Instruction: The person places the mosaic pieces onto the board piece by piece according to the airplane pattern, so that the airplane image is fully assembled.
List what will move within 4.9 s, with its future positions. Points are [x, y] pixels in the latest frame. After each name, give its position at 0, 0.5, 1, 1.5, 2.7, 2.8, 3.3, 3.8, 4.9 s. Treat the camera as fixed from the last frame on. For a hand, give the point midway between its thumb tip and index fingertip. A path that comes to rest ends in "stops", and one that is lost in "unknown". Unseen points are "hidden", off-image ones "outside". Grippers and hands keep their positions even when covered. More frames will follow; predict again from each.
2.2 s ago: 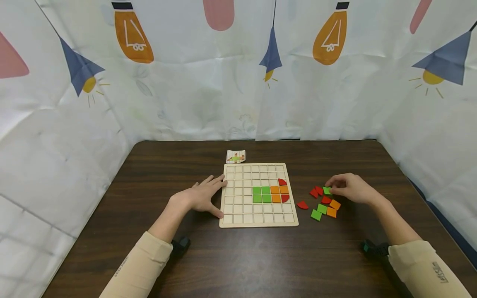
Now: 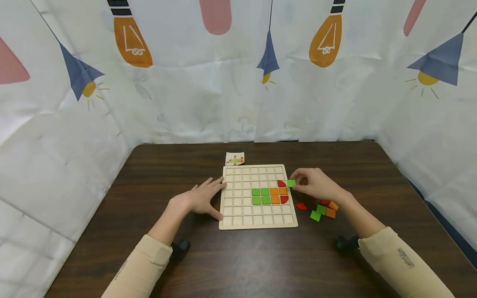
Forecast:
green square tile: [291, 183] [278, 185] [269, 186] [261, 188] [248, 193] stops
right hand: [286, 186] [273, 188] [263, 189] [254, 191] [240, 196] [240, 196] [240, 195] [253, 195] [304, 203]

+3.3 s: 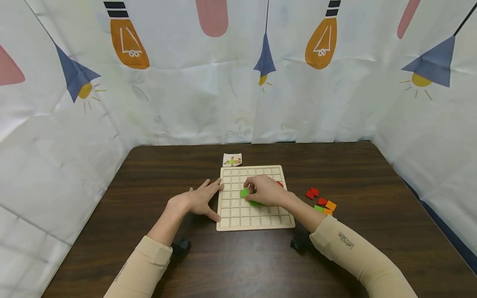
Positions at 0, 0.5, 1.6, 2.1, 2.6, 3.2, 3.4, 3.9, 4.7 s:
green square tile: [319, 208] [319, 208] [319, 208] [319, 208] [318, 209] [316, 206] [316, 204] [313, 202] [302, 197]
right hand: [237, 196] [250, 196] [301, 203] [312, 210] [311, 213] [311, 210] [311, 209] [310, 206] [298, 200]

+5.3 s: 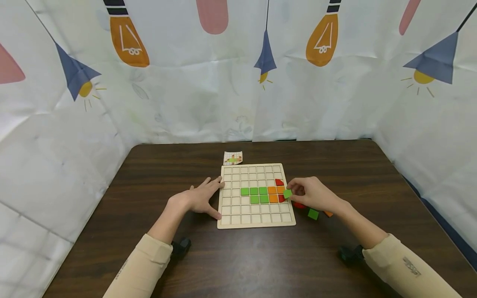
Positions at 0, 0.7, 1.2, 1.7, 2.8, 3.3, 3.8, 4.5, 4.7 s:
green square tile: [288, 194] [268, 196] [255, 198] [247, 197] stops
right hand: [283, 197] [263, 200] [249, 201] [241, 201] [242, 199] [258, 195] [274, 198] [295, 206] [300, 208]

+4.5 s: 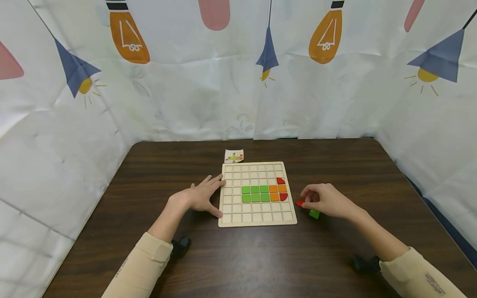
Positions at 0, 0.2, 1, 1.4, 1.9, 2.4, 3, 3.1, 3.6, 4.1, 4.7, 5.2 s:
green square tile: [315, 214] [315, 214] [313, 210] [310, 204] [309, 203] [308, 198] [299, 195] [296, 195] [283, 192] [271, 193] [259, 195] [253, 196]
right hand: [297, 205] [302, 207] [307, 213] [304, 206] [306, 207] [304, 202] [295, 197] [293, 197] [280, 194] [267, 195] [255, 198] [248, 198]

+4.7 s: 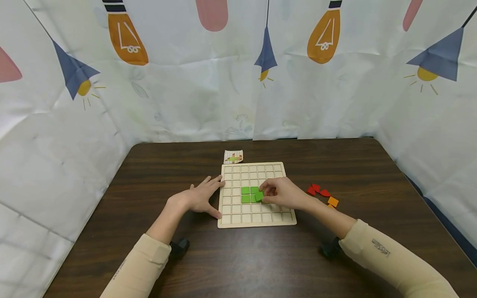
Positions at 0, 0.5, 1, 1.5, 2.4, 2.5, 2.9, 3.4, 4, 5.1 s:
green square tile: [259, 196] [252, 196] [246, 196] [241, 197] [237, 199] stops
right hand: [254, 198] [247, 199] [240, 200] [234, 200] [229, 201] [229, 201] [230, 201] [237, 199] [254, 196] [298, 185]

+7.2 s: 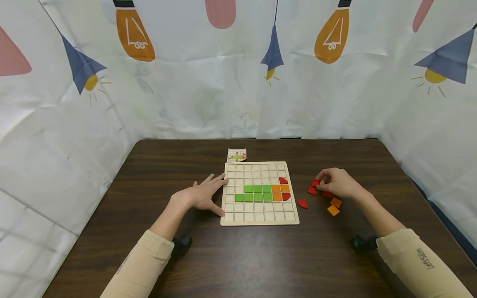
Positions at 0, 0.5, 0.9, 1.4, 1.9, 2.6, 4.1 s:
red quarter-circle tile: [315, 183] [306, 178] [293, 178] [279, 181] [267, 182] [250, 187] [241, 190]
right hand: [312, 186] [302, 180] [289, 180] [275, 182] [262, 185] [243, 189] [237, 190]

